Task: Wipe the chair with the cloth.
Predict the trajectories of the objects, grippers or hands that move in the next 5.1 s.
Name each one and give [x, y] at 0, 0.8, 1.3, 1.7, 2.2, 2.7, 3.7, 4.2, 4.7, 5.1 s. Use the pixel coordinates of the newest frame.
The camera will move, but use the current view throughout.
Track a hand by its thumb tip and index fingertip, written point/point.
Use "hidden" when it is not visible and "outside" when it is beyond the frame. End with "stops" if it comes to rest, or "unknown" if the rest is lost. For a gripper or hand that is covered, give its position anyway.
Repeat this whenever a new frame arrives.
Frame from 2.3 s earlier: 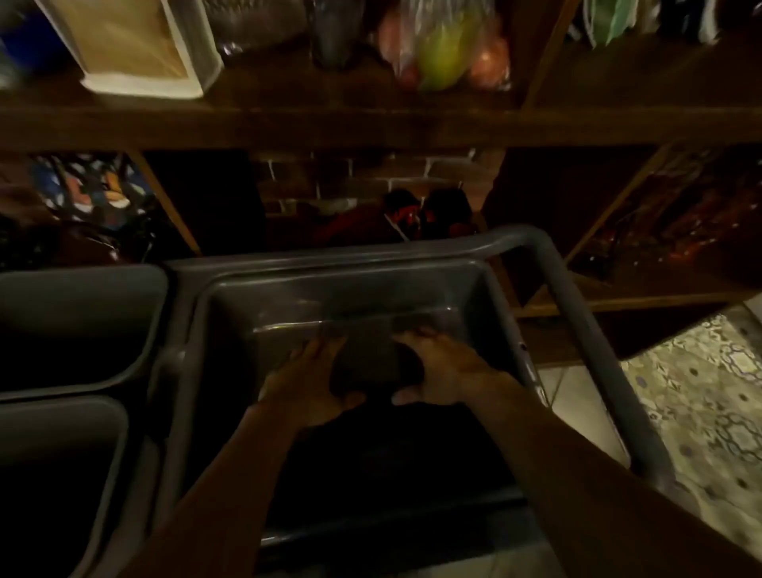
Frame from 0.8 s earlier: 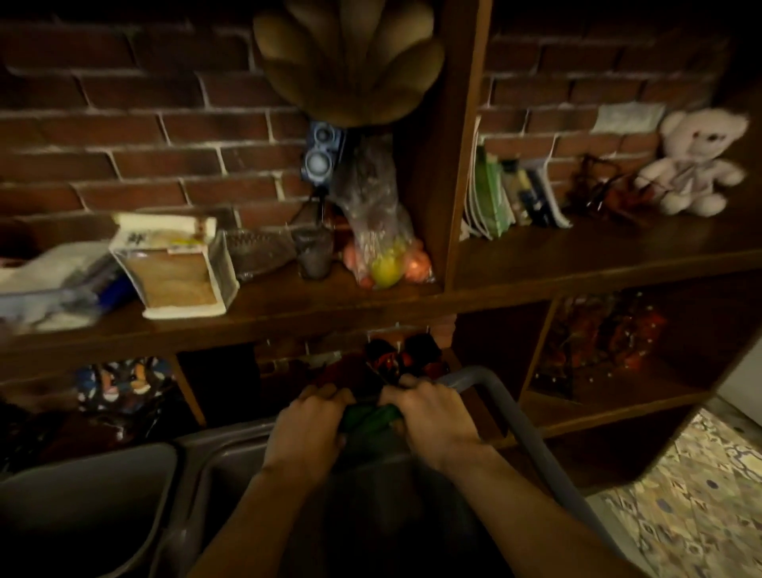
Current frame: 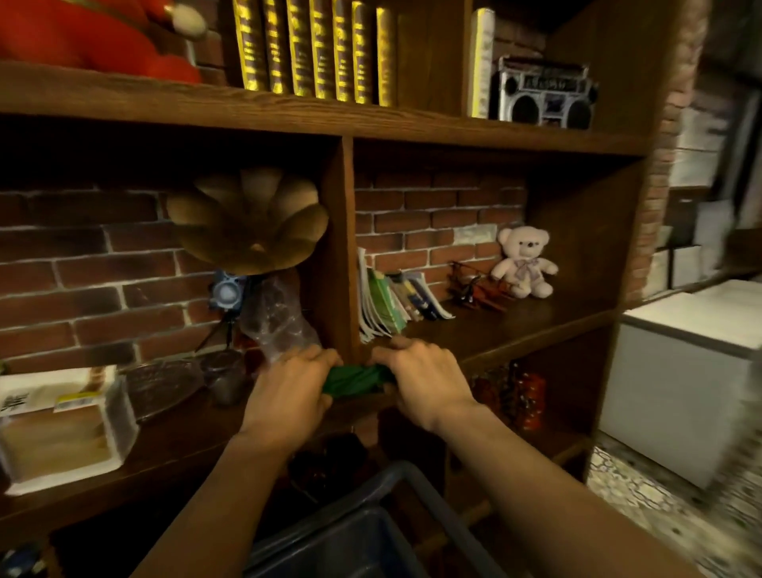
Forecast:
green cloth: [357, 380] outside outside outside outside outside outside outside outside outside
left hand: [330, 395]/[345, 358] outside outside outside outside outside outside outside outside outside
right hand: [387, 378]/[367, 357] outside outside outside outside outside outside outside outside outside

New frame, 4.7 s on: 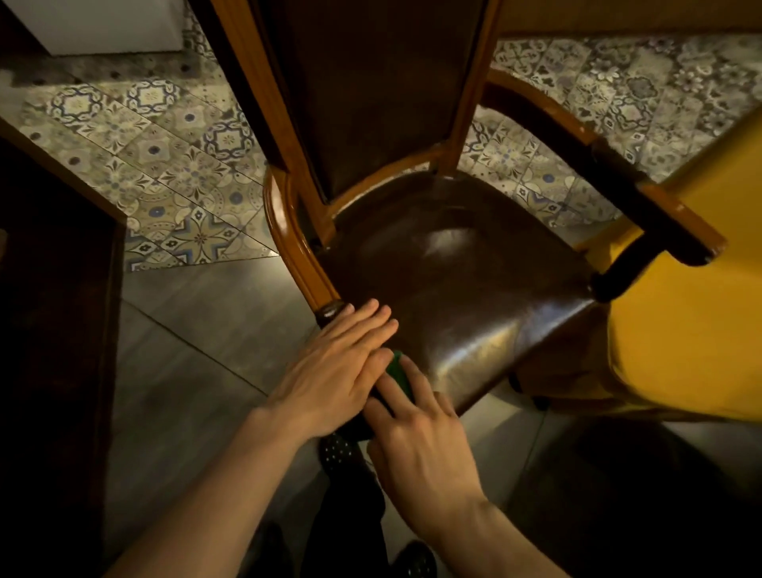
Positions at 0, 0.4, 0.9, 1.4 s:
green cloth: [391, 381] [386, 424] [430, 496] [531, 475]
left hand: [388, 344]/[400, 314] [387, 348]/[396, 322] [389, 348]/[395, 318] [520, 501]/[520, 389]
right hand: [370, 436]/[352, 378] [390, 458]/[382, 402] [432, 530]/[421, 490] [546, 488]/[529, 445]

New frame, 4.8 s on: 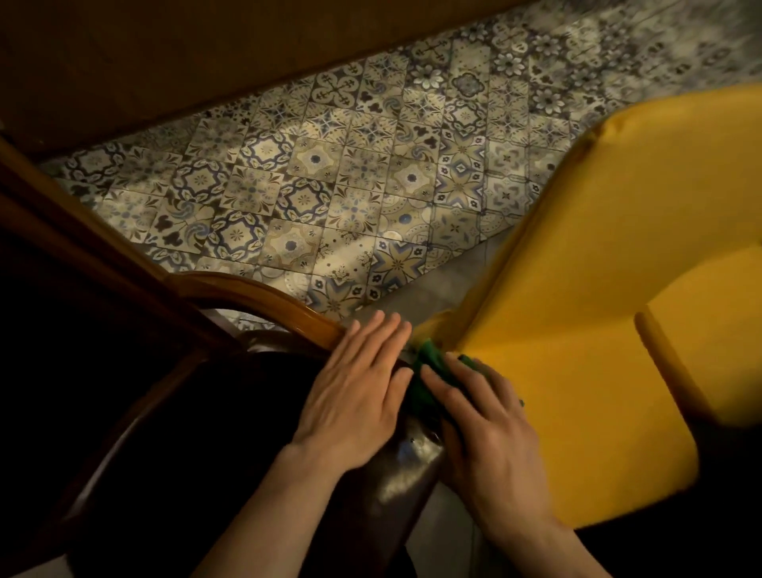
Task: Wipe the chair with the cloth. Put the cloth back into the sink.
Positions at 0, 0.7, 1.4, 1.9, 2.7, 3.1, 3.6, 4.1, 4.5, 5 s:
green cloth: [436, 379] [475, 421] [564, 492] hidden hidden hidden hidden hidden hidden hidden
left hand: [407, 364]/[405, 319] [412, 382]/[418, 335] [534, 548]/[536, 394] unknown
right hand: [437, 417]/[427, 367] [499, 485]/[485, 420] [571, 501]/[567, 438] unknown

